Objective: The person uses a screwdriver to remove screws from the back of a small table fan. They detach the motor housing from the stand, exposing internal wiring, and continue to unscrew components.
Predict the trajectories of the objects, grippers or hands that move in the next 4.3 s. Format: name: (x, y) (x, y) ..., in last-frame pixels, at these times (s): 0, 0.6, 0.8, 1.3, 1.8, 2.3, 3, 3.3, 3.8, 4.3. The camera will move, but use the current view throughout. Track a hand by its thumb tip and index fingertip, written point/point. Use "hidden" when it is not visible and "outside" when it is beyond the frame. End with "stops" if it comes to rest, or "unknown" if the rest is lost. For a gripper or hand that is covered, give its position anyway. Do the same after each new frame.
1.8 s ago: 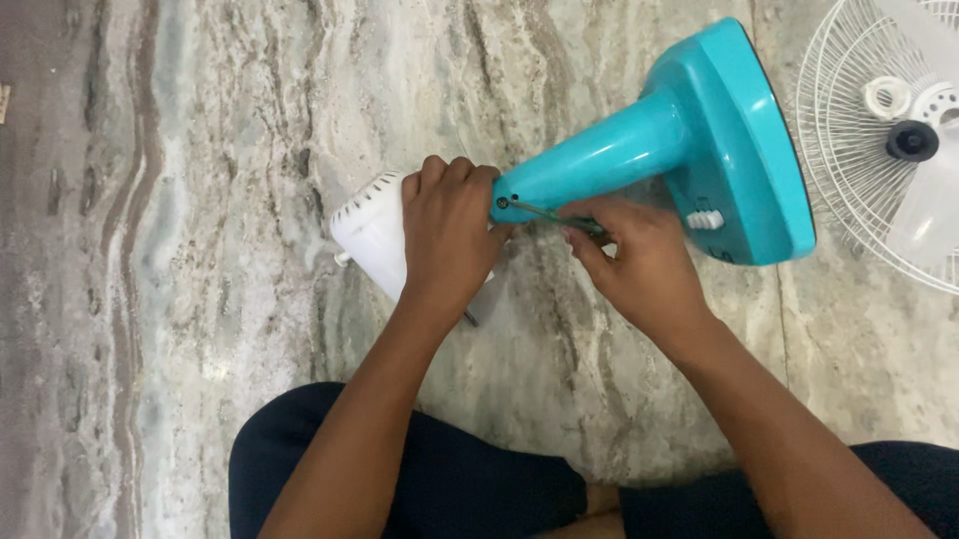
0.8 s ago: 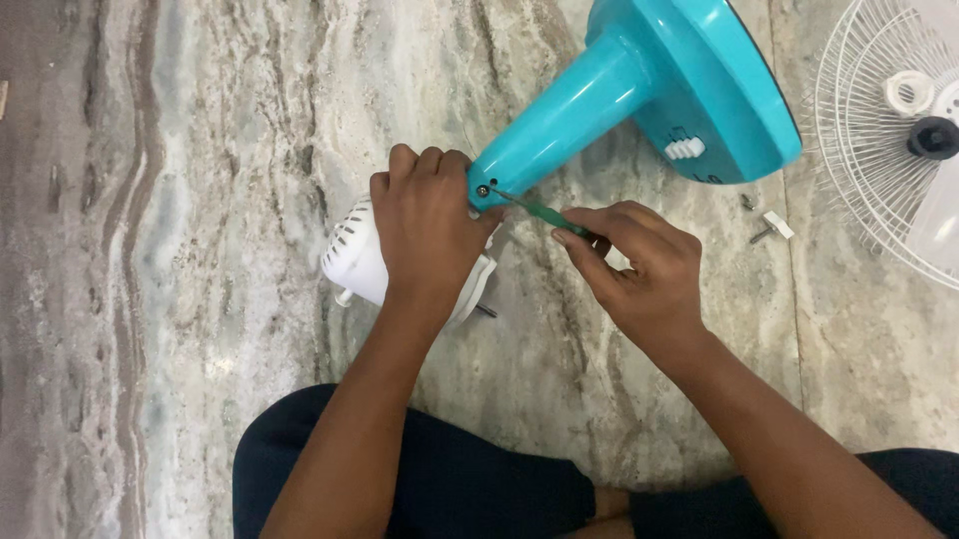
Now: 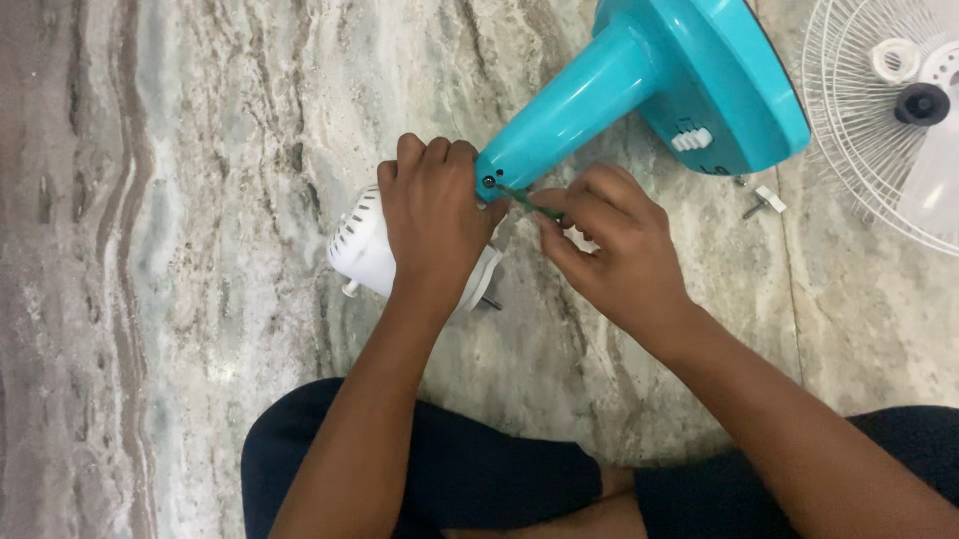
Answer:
right hand: (542, 224)/(540, 202) (529, 197)/(529, 191) (541, 189)/(532, 182) (536, 195)/(531, 187) (537, 186)/(526, 173) (521, 182)/(524, 163) (517, 184)/(479, 167) (488, 180)/(489, 156) (485, 178)/(474, 160) (518, 179)/(469, 163)

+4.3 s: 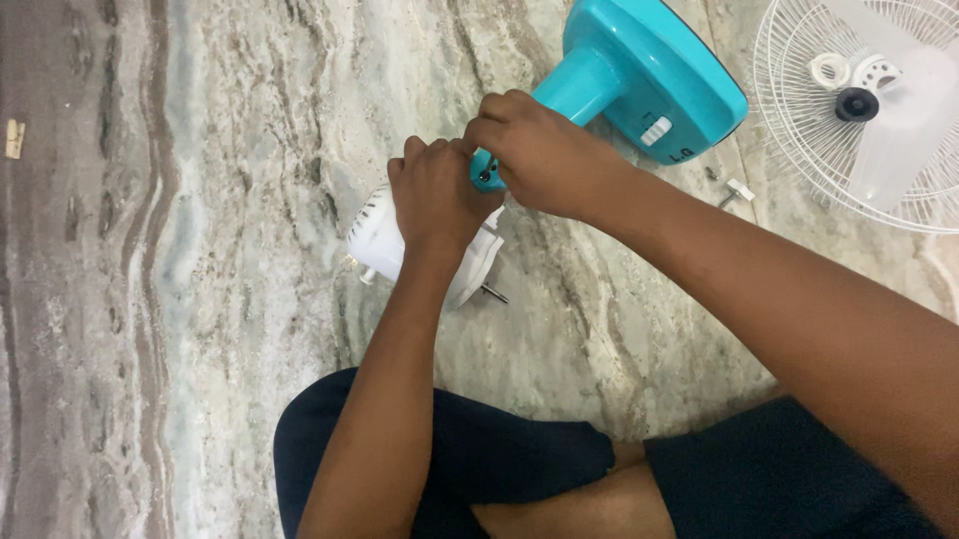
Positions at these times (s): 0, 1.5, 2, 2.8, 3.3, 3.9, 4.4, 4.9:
turquoise fan stand with base: (604, 75) (563, 51) (558, 65) (612, 86) (607, 121) (554, 128) (527, 131) (546, 138)
white fan motor housing: (387, 241) (381, 233) (389, 243) (288, 159) outside outside outside outside
left hand: (490, 193)/(472, 174) (493, 188)/(449, 170) (354, 214)/(293, 226) (292, 87)/(203, 54) outside outside (481, 50)/outside (515, 78)/outside
right hand: (513, 163)/(472, 150) (626, 206)/(599, 193) (670, 121)/(755, 47) (682, 101)/(683, 123) (688, 112)/(669, 148) (624, 148)/(636, 195) (622, 150)/(642, 190) (620, 157)/(651, 187)

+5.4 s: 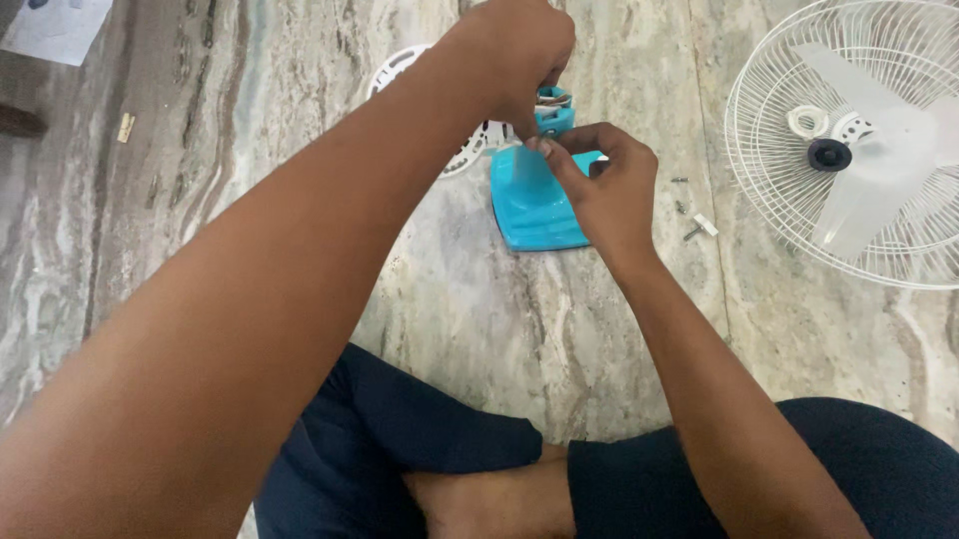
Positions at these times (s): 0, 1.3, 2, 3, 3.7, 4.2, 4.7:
turquoise fan stand with base: (539, 192) (536, 192) (480, 198) (487, 192) (471, 218) (466, 206) (466, 208)
white fan motor housing: (424, 105) (399, 89) (494, 3) outside (572, 59) (608, 98) (613, 88)
green-handled screwdriver: hidden hidden (572, 139) (603, 112) (601, 94) (621, 91) (604, 103)
left hand: (517, 141)/(531, 82) (502, 143)/(519, 104) (447, 115)/(487, 91) (505, 181)/(469, 135) (521, 132)/(503, 114) (535, 139)/(522, 128) (541, 140)/(525, 132)
right hand: (544, 145)/(558, 149) (615, 114)/(626, 88) (585, 135)/(580, 101) (641, 76)/(629, 95) (612, 86)/(632, 84) (621, 93)/(620, 86) (602, 98)/(596, 97)

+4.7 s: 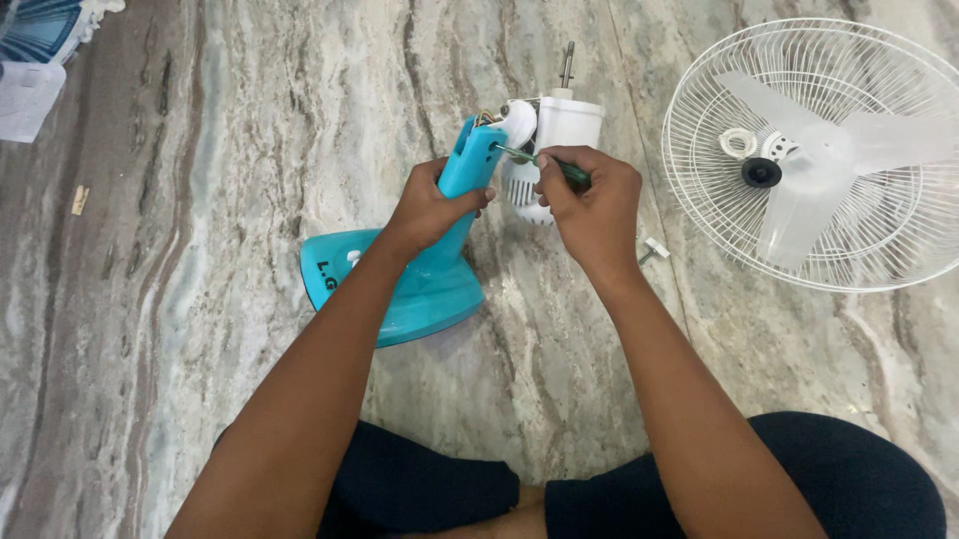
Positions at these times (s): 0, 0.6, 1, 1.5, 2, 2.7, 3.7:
green-handled screwdriver: (544, 162) (540, 162) (538, 165) (538, 167) (512, 164) (507, 168) (516, 174)
right hand: (541, 159)/(536, 156) (538, 160)/(531, 158) (539, 163)/(534, 161) (536, 165)/(530, 163) (533, 185)/(519, 160) (529, 189)/(513, 166) (526, 172)/(530, 185)

